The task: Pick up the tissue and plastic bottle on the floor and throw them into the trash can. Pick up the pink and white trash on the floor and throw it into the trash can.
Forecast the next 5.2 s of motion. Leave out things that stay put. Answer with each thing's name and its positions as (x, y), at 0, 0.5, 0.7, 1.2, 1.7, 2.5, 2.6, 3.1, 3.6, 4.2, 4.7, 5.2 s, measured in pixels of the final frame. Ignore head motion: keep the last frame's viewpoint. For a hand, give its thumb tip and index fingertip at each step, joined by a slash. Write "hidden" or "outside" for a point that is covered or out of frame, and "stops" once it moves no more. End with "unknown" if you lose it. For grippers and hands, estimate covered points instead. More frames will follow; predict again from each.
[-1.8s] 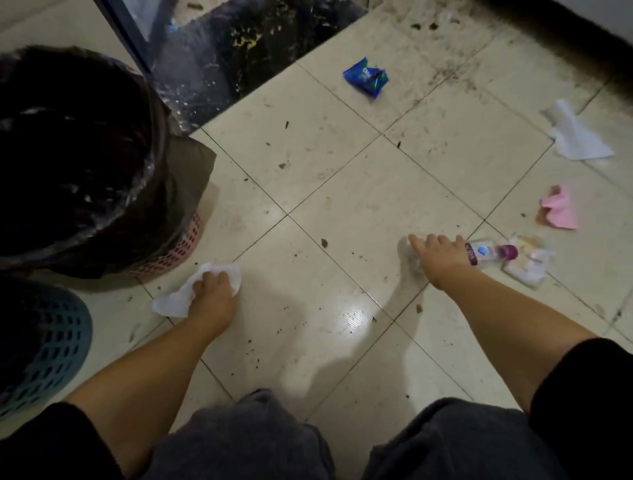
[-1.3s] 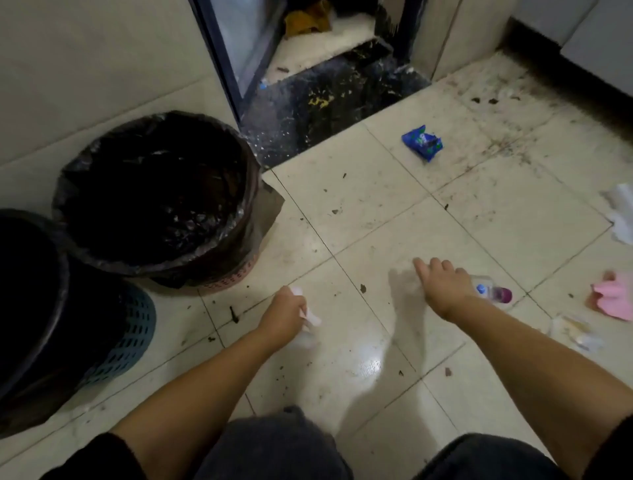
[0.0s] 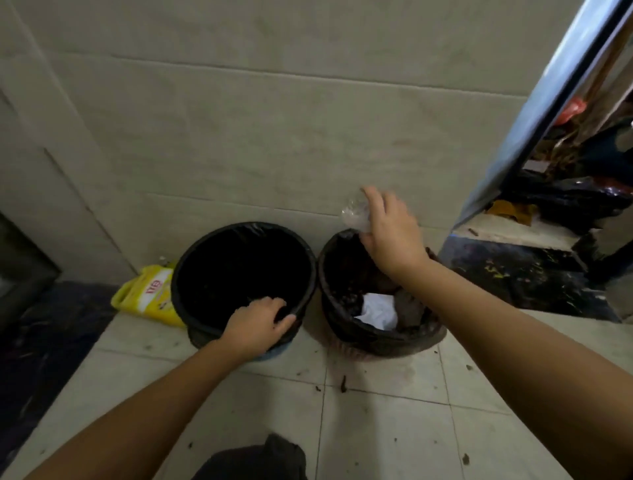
clear bottle with purple cap: (361, 215) (234, 287) (233, 311) (246, 314) stops
crumpled pink paper: outside outside outside outside outside outside outside outside outside (405, 285) (399, 316) (399, 316)
stained white wrapper: outside outside outside outside outside outside outside outside outside (384, 290) (388, 302) hidden
left hand: (293, 313)/(285, 301) (266, 332)/(254, 338) (264, 336)/(252, 343) (271, 335)/(255, 329) (513, 346)/(500, 314) outside outside outside (617, 407)/(622, 400) (375, 289)/(366, 288) (409, 253)/(412, 249) outside
right hand: (362, 230)/(365, 187) (236, 300)/(231, 268) (239, 318)/(226, 292) (298, 262)/(294, 233) (576, 369)/(579, 335) outside outside outside outside (404, 295)/(404, 286) (463, 265)/(460, 257) outside

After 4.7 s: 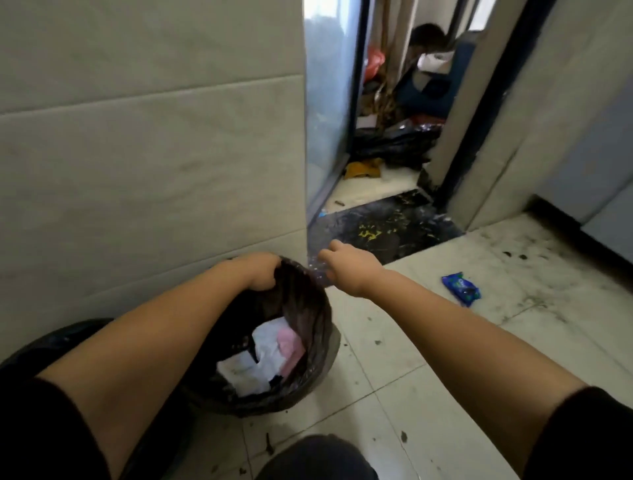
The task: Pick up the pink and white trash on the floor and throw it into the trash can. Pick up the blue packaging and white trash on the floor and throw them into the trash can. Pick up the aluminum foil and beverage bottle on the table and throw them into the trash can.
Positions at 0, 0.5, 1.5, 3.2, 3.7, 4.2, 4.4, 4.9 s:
blue snack packet: (461, 289) (461, 289) (463, 293) hidden (252, 347) stops
folded white tissue: hidden hidden outside (288, 339) (291, 331) stops
left hand: (271, 279)/(276, 269) (495, 263)/(502, 249) (478, 308)/(473, 302) (269, 363)/(267, 345) (278, 203)/(287, 214) outside unknown
right hand: (327, 269)/(323, 259) outside outside (288, 330)/(278, 332) (346, 160)/(338, 176) outside unknown

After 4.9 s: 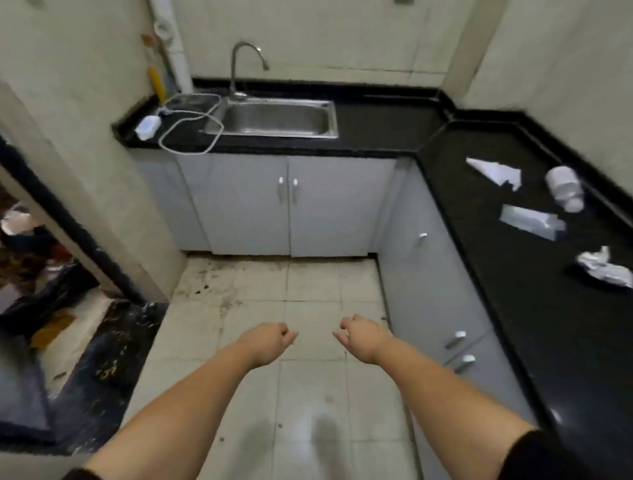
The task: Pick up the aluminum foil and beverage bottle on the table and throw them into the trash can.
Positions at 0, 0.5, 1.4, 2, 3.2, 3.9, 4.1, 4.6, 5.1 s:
crumpled aluminum foil: (605, 268) (605, 268) (615, 267) (610, 309) outside outside outside outside outside
red and blue beverage bottle: hidden outside outside outside (147, 394) (121, 442) (120, 446) outside outside
left hand: (296, 330)/(284, 345) (550, 347)/(519, 349) (627, 291)/outside (611, 310)/(632, 314) outside outside outside outside outside
right hand: (335, 329)/(345, 327) (593, 362)/(593, 368) outside outside (188, 383)/(202, 363) (150, 441)/(160, 433) (150, 443)/(157, 435) outside outside

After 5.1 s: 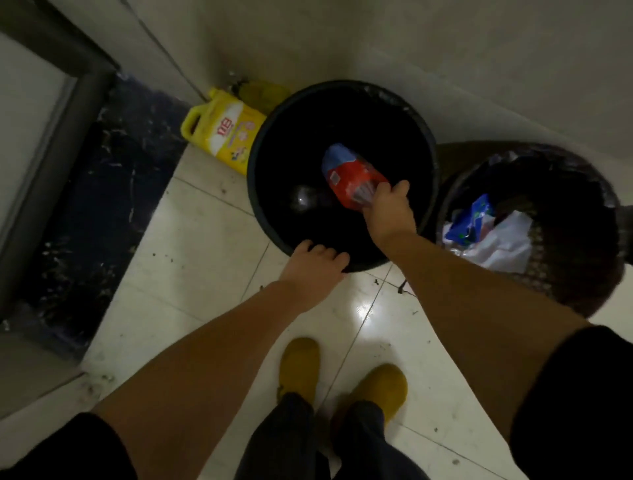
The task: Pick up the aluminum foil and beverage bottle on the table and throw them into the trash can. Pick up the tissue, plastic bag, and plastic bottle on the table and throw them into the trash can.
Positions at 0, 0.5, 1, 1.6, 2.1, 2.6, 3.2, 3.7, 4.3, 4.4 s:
left hand: (342, 269)/(341, 252) (346, 263)/(341, 227) unknown
right hand: (367, 209)/(381, 191) (389, 189)/(392, 177) unknown

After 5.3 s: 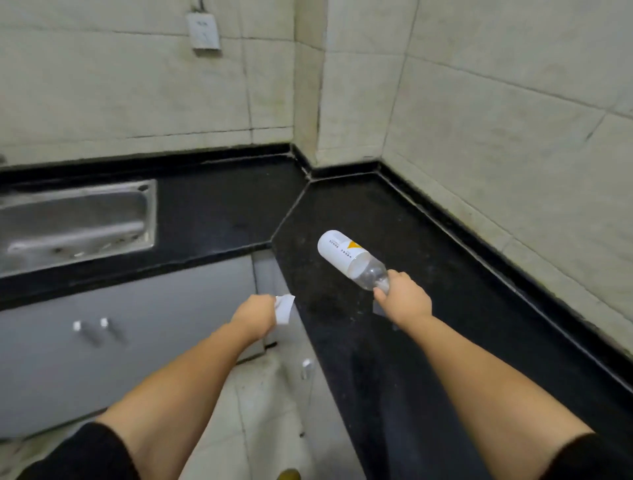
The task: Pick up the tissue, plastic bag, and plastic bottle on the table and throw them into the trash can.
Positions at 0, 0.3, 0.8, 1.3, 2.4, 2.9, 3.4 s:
torn white tissue: (283, 309) (131, 442) hidden hidden hidden hidden hidden
clear bottle with white label: (352, 260) (220, 343) outside hidden hidden hidden hidden
left hand: (264, 313)/(267, 314) (121, 444)/outside unknown
right hand: (378, 286)/(387, 283) (257, 360)/(268, 344) outside unknown

